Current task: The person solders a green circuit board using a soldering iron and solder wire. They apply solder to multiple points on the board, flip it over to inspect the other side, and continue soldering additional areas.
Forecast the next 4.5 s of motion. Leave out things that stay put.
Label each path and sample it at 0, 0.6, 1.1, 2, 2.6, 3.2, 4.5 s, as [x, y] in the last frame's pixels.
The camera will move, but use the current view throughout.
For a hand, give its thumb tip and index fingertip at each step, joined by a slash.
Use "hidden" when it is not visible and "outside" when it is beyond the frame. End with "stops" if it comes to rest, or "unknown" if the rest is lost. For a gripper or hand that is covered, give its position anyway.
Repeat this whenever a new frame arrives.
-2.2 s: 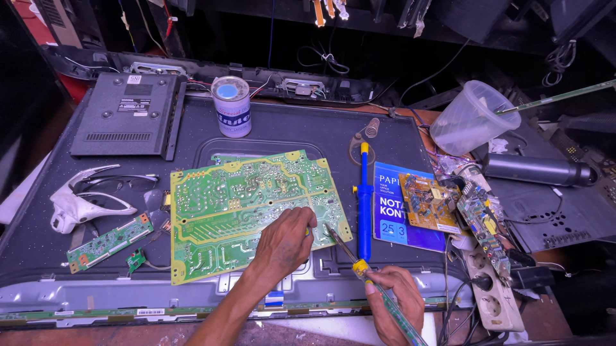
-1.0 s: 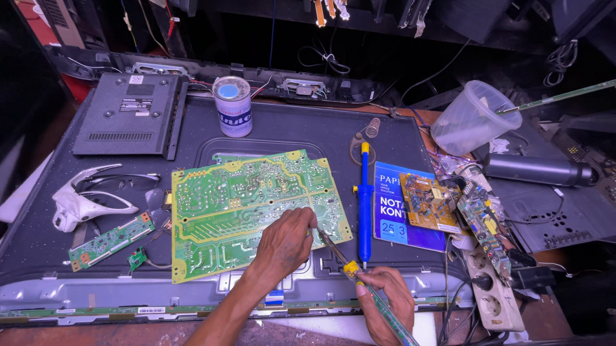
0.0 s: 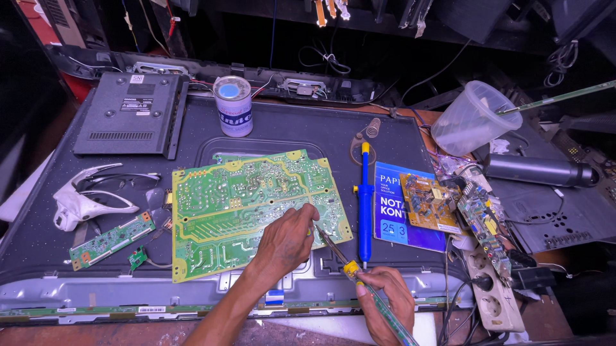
soldering iron with yellow collar: [354, 271] [354, 273] [338, 263] [342, 258] [339, 274] stops
blue spool of solder wire: [308, 231] [279, 230] [309, 293] [267, 268] [277, 240] stops
left hand: [302, 235]/[313, 221] [289, 229]/[285, 216] [327, 300]/[320, 282] [292, 264]/[289, 261] [286, 231]/[285, 234] [288, 232]/[287, 235] [290, 231]/[290, 233]
right hand: [361, 285]/[359, 275] [360, 285]/[358, 275] [333, 289]/[330, 275] [339, 280]/[337, 268] [346, 291]/[346, 275] [348, 289]/[345, 274] [349, 286]/[347, 272]

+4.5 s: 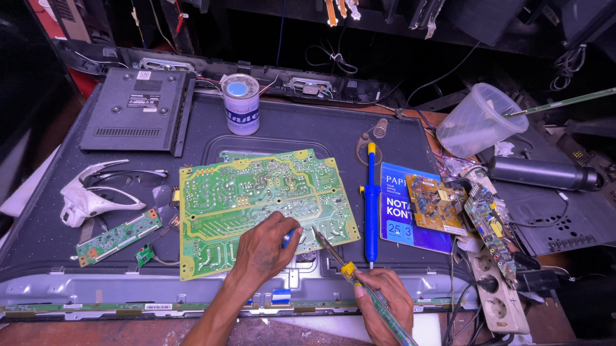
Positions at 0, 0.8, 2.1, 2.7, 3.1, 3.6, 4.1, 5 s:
soldering iron with yellow collar: [350, 272] [350, 272] [341, 274] [340, 273] [340, 273] [341, 274] [354, 271] [340, 253]
blue spool of solder wire: [288, 237] [285, 234] [277, 241] [279, 240] [281, 240] [282, 240] [276, 245] [173, 257]
left hand: [299, 230]/[298, 232] [294, 226]/[292, 229] [288, 232]/[286, 235] [290, 231]/[288, 234] [291, 231]/[289, 233] [291, 230]/[289, 232] [289, 237]/[288, 237] [196, 247]/[184, 237]
right hand: [358, 286]/[356, 272] [359, 287]/[357, 272] [349, 290]/[347, 275] [349, 289]/[347, 275] [349, 289]/[347, 275] [349, 289]/[347, 275] [361, 286]/[360, 273] [349, 273]/[347, 258]

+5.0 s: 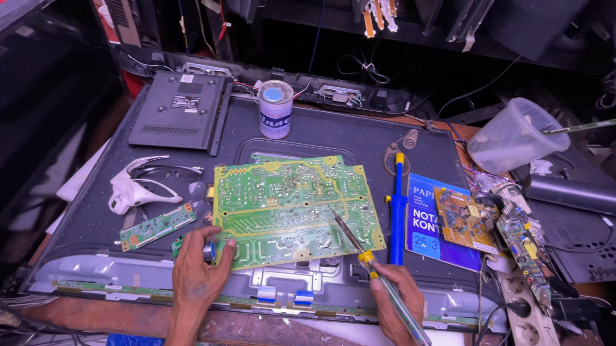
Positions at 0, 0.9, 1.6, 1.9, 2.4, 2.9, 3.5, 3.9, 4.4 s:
large green circuit board: [295, 211] [293, 210] [311, 196] [312, 194] [313, 195] [311, 196] [312, 185] [315, 171] [314, 168]
soldering iron with yellow collar: [368, 260] [314, 235] [342, 211] [349, 207] [348, 209] [347, 212] [347, 193] [366, 169] [371, 154]
blue spool of solder wire: [209, 250] [197, 263] [220, 258] [230, 255] [221, 247] [200, 238] [197, 245] [196, 250] [196, 250]
dark oblong electronic component: hidden hidden [253, 242] [253, 242] [240, 241] [216, 227] [231, 228] [280, 216] [295, 179]
left hand: [230, 243]/[219, 232] [220, 256]/[224, 239] [245, 259]/[238, 237] [250, 261]/[241, 240] [246, 249]/[238, 238] [221, 228]/[210, 222] [207, 216]/[219, 218] [248, 200]/[274, 200] [272, 177]/[279, 181]
right hand: [376, 281]/[374, 266] [313, 260]/[308, 246] [341, 238]/[335, 223] [343, 233]/[341, 217] [341, 236]/[341, 220] [338, 240]/[340, 222] [349, 220]/[342, 205] [365, 192]/[354, 186] [366, 179]/[356, 173]

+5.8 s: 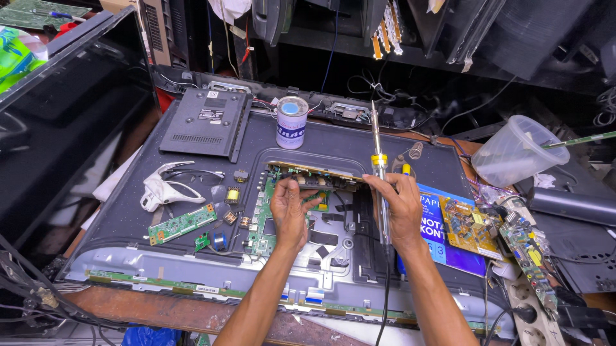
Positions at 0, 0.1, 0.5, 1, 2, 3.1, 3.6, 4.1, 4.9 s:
large green circuit board: [327, 174] [327, 174] [328, 174] [328, 174] [326, 177] [331, 210] [332, 211] [330, 212] [325, 218]
soldering iron with yellow collar: [379, 162] [379, 162] [379, 162] [379, 164] [378, 169] [350, 238] [356, 244] [312, 256] [273, 252]
left hand: [290, 181]/[298, 181] [290, 181]/[298, 183] [289, 181]/[296, 185] [290, 180]/[296, 184] [294, 178]/[299, 182] [280, 237]/[281, 242] [271, 243]/[281, 240] [262, 249]/[277, 240] [261, 260]/[277, 249]
right hand: [376, 186]/[364, 178] [376, 186]/[364, 179] [376, 186]/[365, 179] [376, 186]/[365, 180] [376, 192]/[365, 186] [357, 257]/[344, 251] [356, 268]/[367, 247] [322, 278]/[324, 259] [283, 266]/[280, 249]

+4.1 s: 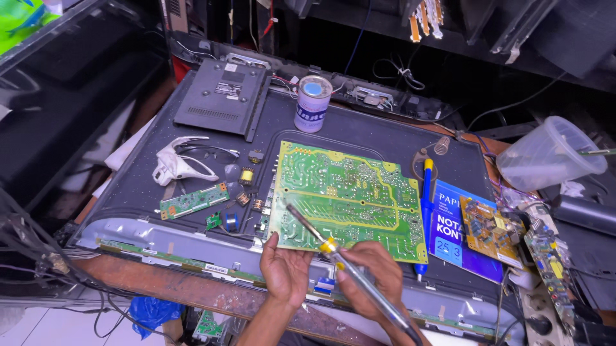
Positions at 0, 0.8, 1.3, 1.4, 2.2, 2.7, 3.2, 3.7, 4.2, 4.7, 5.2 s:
soldering iron with yellow collar: [330, 248] [289, 240] [287, 240] [287, 240] [298, 240] [361, 251] [360, 253] [360, 253] [359, 253] [358, 253] [363, 250]
left hand: [275, 234]/[291, 226] [273, 245]/[290, 235] [272, 244]/[288, 235] [272, 244]/[288, 235] [272, 244]/[291, 232] [273, 245]/[281, 250] [272, 245]/[282, 249] [272, 245]/[281, 250] [272, 244]/[286, 245] [273, 245]/[279, 256] [277, 241]/[278, 259]
right hand: [339, 272]/[342, 253] [299, 255]/[296, 237] [297, 256]/[294, 237] [297, 255]/[294, 238] [307, 254]/[306, 238] [375, 265]/[374, 250] [373, 263]/[371, 252] [372, 267]/[370, 253] [368, 271]/[368, 255] [368, 270]/[369, 254] [374, 268]/[375, 252]

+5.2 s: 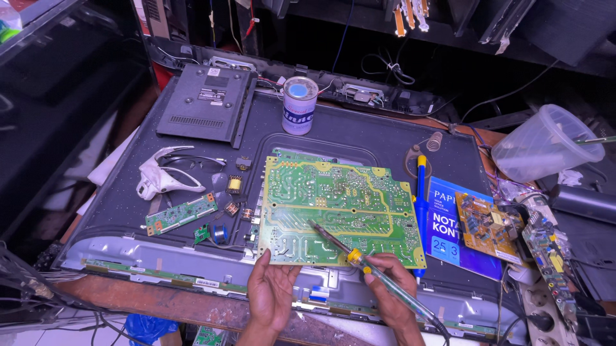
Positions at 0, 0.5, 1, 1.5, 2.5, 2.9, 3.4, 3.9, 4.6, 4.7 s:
left hand: [267, 253]/[269, 272] [262, 246]/[265, 240] [279, 243]/[278, 242] [273, 242]/[276, 250] [272, 238]/[282, 236] [267, 239]/[272, 235] [268, 237]/[276, 237] [267, 235]/[273, 235] [268, 236]/[275, 234] [268, 234]/[282, 229]
right hand: [368, 276]/[368, 260] [371, 272]/[374, 256] [375, 273]/[377, 258] [370, 271]/[370, 255] [370, 269]/[368, 256] [371, 268]/[369, 254] [370, 269]/[369, 254] [369, 268]/[368, 255] [373, 265]/[373, 251] [374, 264]/[373, 250]

